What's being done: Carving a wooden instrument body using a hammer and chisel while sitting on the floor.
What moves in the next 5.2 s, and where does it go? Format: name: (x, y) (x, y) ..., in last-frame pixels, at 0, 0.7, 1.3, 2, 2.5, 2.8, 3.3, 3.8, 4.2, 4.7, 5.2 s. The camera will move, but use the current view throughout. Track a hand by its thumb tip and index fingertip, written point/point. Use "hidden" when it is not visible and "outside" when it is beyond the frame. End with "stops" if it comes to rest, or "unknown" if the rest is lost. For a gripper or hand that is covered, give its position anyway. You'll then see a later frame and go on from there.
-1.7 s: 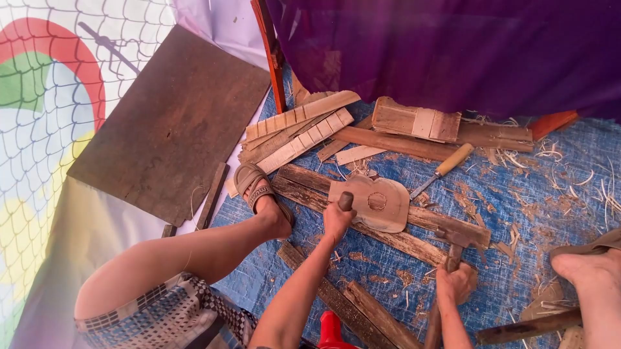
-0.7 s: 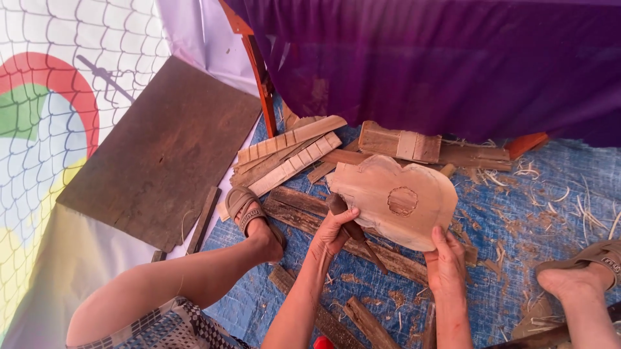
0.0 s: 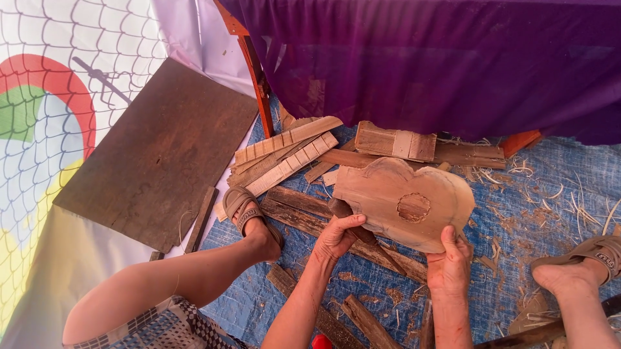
guitar-shaped wooden body: (406, 205) (363, 232) stops
dark-handled chisel: (365, 235) (311, 224) (368, 210) (371, 210) (368, 209) (371, 209) (384, 211) (381, 206) stops
claw hammer: (427, 328) (427, 328) (434, 289) (433, 289) (433, 289) (434, 290) (442, 295) (472, 330) (449, 298) (450, 309) (437, 309)
weathered wooden plank: (353, 244) (353, 244) (353, 244) (353, 244) (353, 244) (353, 244) (353, 244) (353, 244) (353, 244) (366, 236) (358, 235)
left hand: (363, 219)/(365, 204) (328, 203)/(322, 208) (389, 209)/(378, 212) (391, 207)/(381, 211) (388, 205)/(378, 209) (393, 208)/(386, 207) (404, 210)/(394, 214) (398, 206)/(391, 207) stops
right hand: (450, 230)/(444, 222) (392, 243)/(396, 242) (444, 278)/(443, 267) (443, 279)/(439, 270) (442, 279)/(438, 270) (430, 270)/(441, 274) (431, 273)/(441, 268) (422, 280)/(432, 280) (422, 265)/(429, 256) (409, 280)/(409, 271) (412, 284)/(418, 276)

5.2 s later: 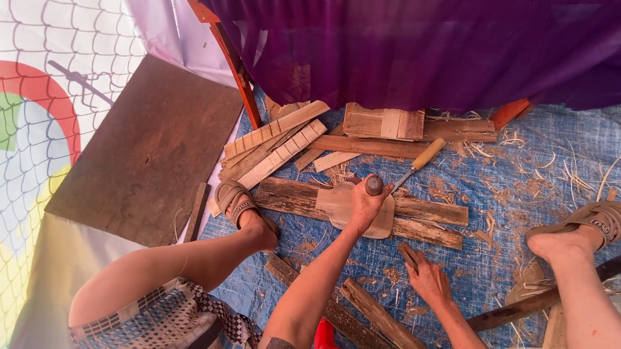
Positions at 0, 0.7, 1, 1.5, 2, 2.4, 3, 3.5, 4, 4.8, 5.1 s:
dark-handled chisel: (373, 189) (371, 189) (369, 189) (381, 190) (387, 190) (387, 195) (387, 192) (386, 190) (380, 190) (388, 193) (388, 193)
claw hammer: (435, 286) (433, 286) (434, 287) (443, 268) (451, 233) (450, 221) (449, 210) (454, 235) (438, 220) (438, 219) (507, 209)
left hand: (392, 187)/(382, 191) (390, 185)/(379, 191) (389, 185)/(378, 192) (396, 187)/(390, 190) (401, 189)/(394, 192) (402, 192)/(391, 197) (402, 196)/(399, 190) (403, 195)/(396, 194) (402, 195)/(387, 195) (406, 199)/(396, 194) (404, 197)/(399, 193)
right hand: (411, 265)/(416, 256) (409, 263)/(413, 259) (409, 264)/(414, 262) (415, 239)/(420, 221) (420, 208)/(430, 227) (409, 192)/(423, 183) (421, 178)/(404, 165) (434, 212)/(441, 193) (401, 189)/(400, 186) (402, 195)/(410, 199) (505, 176)/(514, 147)

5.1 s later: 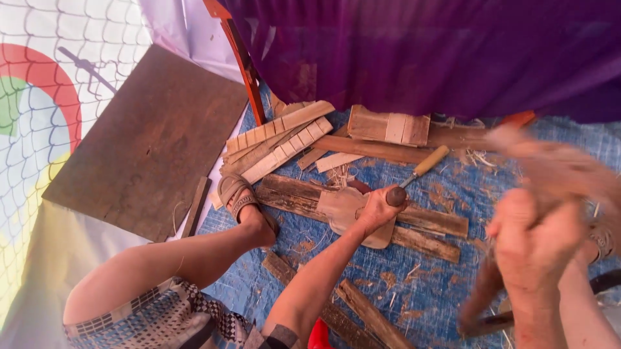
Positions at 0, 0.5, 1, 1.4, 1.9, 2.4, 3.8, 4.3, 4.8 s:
dark-handled chisel: (392, 199) (395, 202) (431, 234) (432, 238) (391, 205) (394, 208) (395, 214) (393, 212) (420, 234)
claw hammer: (519, 228) (436, 256) (421, 303) (414, 306) (447, 272) (452, 235) (459, 243) (434, 268) (422, 292)
left hand: (408, 204)/(403, 199) (410, 208)/(406, 201) (443, 242)/(447, 230) (444, 240)/(446, 236) (407, 208)/(403, 204) (409, 211)/(404, 208) (411, 219)/(403, 214) (410, 221)/(403, 212) (434, 238)/(435, 230)
right hand: (518, 194)/(531, 166) (432, 220)/(437, 223) (454, 246)/(451, 252) (582, 245)/(566, 235) (435, 235)/(433, 232) (425, 212)/(429, 202) (434, 217)/(449, 206) (419, 240)/(423, 246) (405, 254)/(406, 253)

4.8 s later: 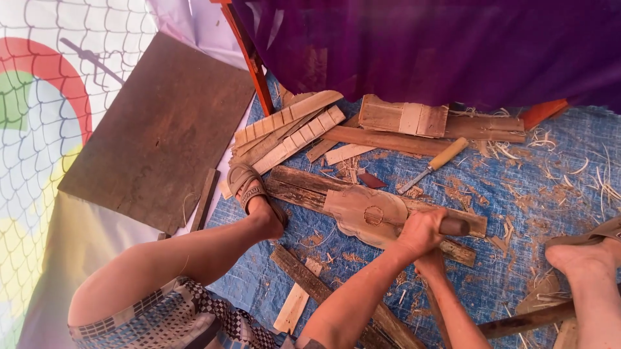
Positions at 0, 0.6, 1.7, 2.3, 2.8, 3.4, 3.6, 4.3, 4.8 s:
dark-handled chisel: (429, 225) (428, 226) (415, 220) (423, 228) (428, 231) (421, 241) (419, 236) (427, 227) (424, 225)
claw hammer: (429, 283) (431, 289) (440, 273) stops
left hand: (443, 229)/(444, 221) (440, 233)/(440, 222) (417, 230)/(409, 213) (339, 210)/(333, 192) stops
right hand: (413, 244)/(414, 244) (421, 248)/(418, 251) (447, 210)/(454, 191) (439, 241)/(446, 238) (444, 243)/(453, 232) (434, 255)/(444, 246) (430, 248)/(441, 239) (442, 238)/(450, 223) (438, 235)/(439, 222)

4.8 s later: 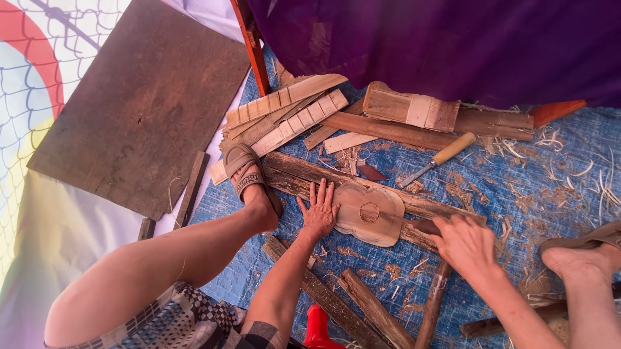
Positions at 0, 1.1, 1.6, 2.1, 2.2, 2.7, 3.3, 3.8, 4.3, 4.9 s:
guitar-shaped wooden body: (367, 212) (367, 212) (367, 212) (367, 212) (367, 212) (367, 212) (367, 212) (367, 212) (367, 212) (356, 228)
dark-handled chisel: (423, 225) (411, 206) (398, 200) (405, 202) (401, 207) (402, 202) (401, 204) (404, 209) (400, 210) (394, 212)
claw hammer: (440, 279) (445, 279) (498, 282) (503, 282) (557, 306) (573, 321) (486, 262) (489, 279) (470, 274) (441, 279)
left hand: (338, 204)/(332, 184) (426, 223)/(429, 208) (418, 213)/(410, 208) (425, 222)/(417, 211) (424, 222)/(416, 212) (423, 217)/(418, 206) (414, 219)/(412, 210) (413, 224)/(416, 213) (410, 224)/(410, 211) (321, 211)/(308, 200)
right hand: (437, 236)/(438, 223) (432, 266)/(443, 269) (468, 250)/(474, 245) (466, 241)/(472, 251) (516, 248)/(502, 266) (526, 249)/(522, 250) (560, 246)/(550, 229) (453, 251)/(463, 243) (446, 247)/(461, 235) (439, 255)/(448, 274)

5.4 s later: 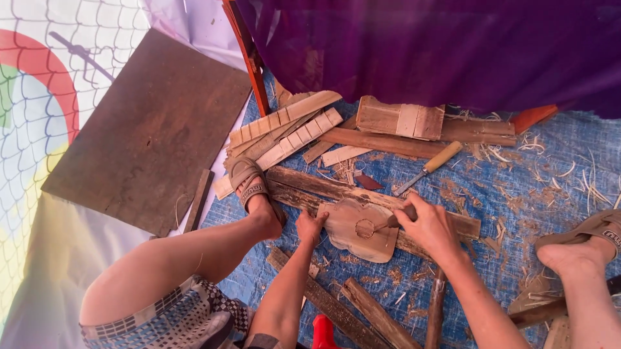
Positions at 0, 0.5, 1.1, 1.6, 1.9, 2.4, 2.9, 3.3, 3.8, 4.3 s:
guitar-shaped wooden body: (360, 229) (364, 224) (363, 227) (367, 222) (363, 213) (361, 211) (363, 211) (361, 213) (361, 214) (355, 217)
dark-handled chisel: (396, 219) (430, 256) (399, 221) (424, 233) (414, 225) (428, 203) (434, 217) (426, 219) (424, 221) (389, 194)
left hand: (328, 214)/(314, 218) (329, 212)/(317, 218) (329, 212)/(319, 213) (334, 213)/(320, 210) (355, 234)/(344, 236) (349, 228)/(345, 232) (347, 226)/(346, 229) (340, 225)/(339, 228) (340, 226)/(339, 228) (395, 218)/(381, 168)
right hand: (398, 212)/(404, 208) (455, 261)/(457, 271) (396, 215)/(404, 212) (440, 235)/(447, 230) (422, 230)/(426, 222) (433, 205)/(440, 201) (445, 223)/(450, 215) (441, 224)/(445, 216) (438, 224)/(442, 218) (384, 192)/(395, 192)

